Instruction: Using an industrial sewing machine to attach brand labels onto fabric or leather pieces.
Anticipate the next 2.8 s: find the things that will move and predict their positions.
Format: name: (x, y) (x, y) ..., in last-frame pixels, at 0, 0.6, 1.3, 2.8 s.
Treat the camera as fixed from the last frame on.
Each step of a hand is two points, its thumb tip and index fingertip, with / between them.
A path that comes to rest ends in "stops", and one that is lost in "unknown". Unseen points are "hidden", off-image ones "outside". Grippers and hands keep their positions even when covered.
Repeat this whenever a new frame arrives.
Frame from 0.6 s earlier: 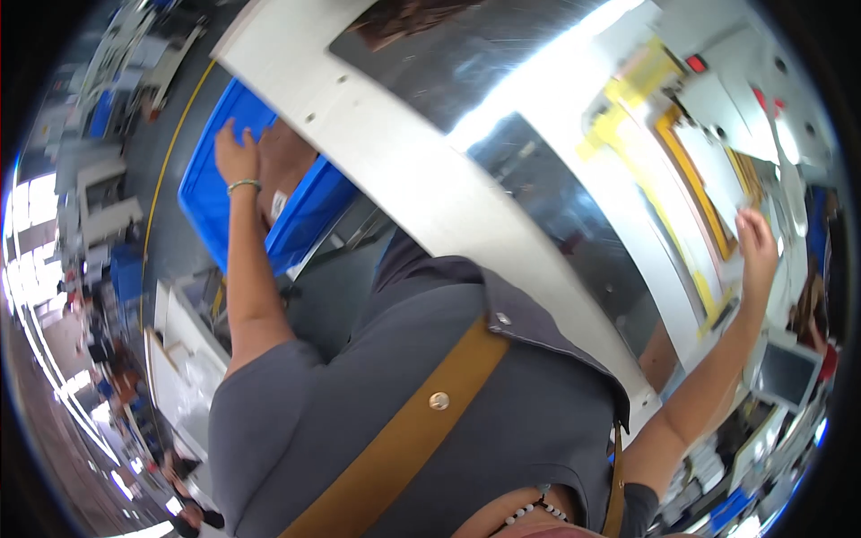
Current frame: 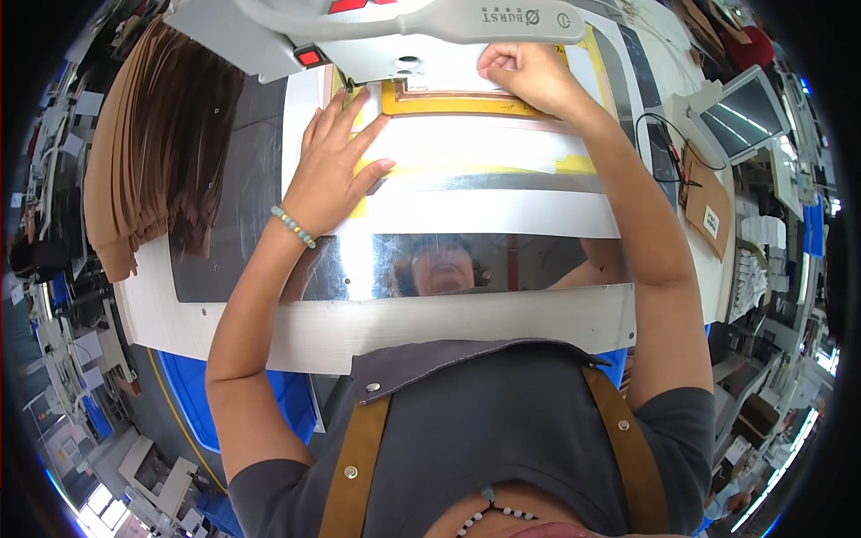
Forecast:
left hand: (385, 161)/(379, 118) (405, 149)/(388, 102) (397, 144)/(383, 103) (119, 126)/(120, 117)
right hand: (485, 73)/(486, 74) (479, 62)/(476, 62) (545, 92)/(540, 92) (559, 70)/(535, 58)

